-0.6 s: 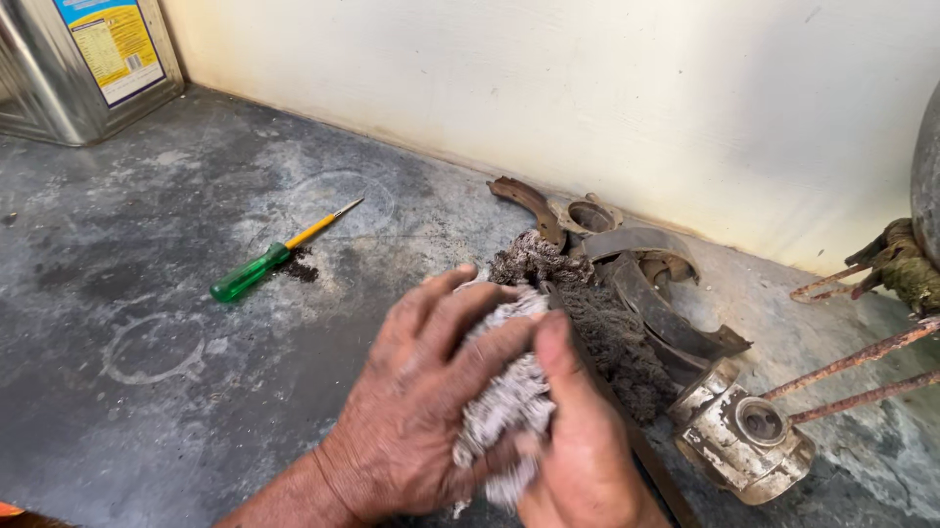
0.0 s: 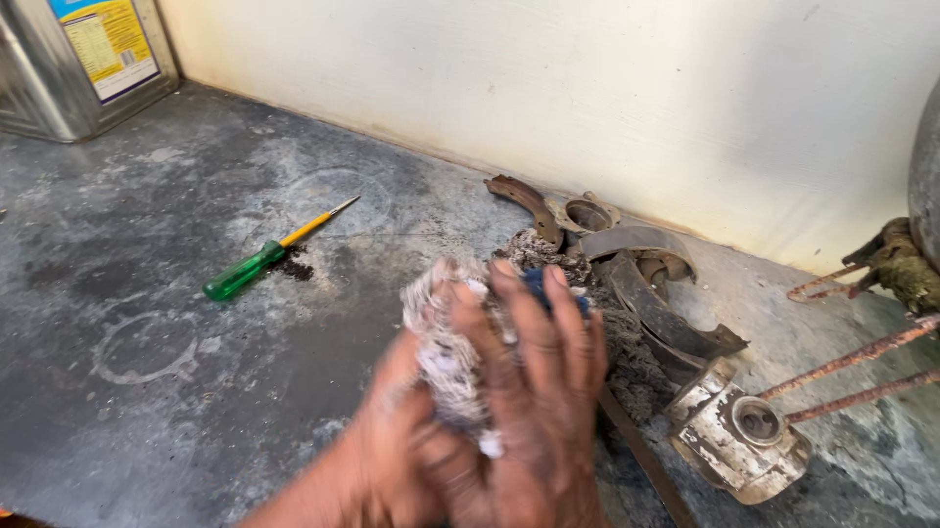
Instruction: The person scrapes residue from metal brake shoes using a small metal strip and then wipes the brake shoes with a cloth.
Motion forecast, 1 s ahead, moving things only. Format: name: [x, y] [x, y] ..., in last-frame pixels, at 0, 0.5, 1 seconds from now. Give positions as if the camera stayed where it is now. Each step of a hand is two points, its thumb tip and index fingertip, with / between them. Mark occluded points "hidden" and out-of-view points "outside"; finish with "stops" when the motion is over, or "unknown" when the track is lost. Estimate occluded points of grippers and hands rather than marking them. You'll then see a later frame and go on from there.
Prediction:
grey cotton waste rag: [463, 345] [571, 312] [143, 183]
left hand: [446, 285]/[514, 325] [558, 401]/[558, 305] [146, 158]/[131, 191]
right hand: [431, 417]/[476, 302] [628, 314]/[557, 290] [540, 355]/[554, 327]

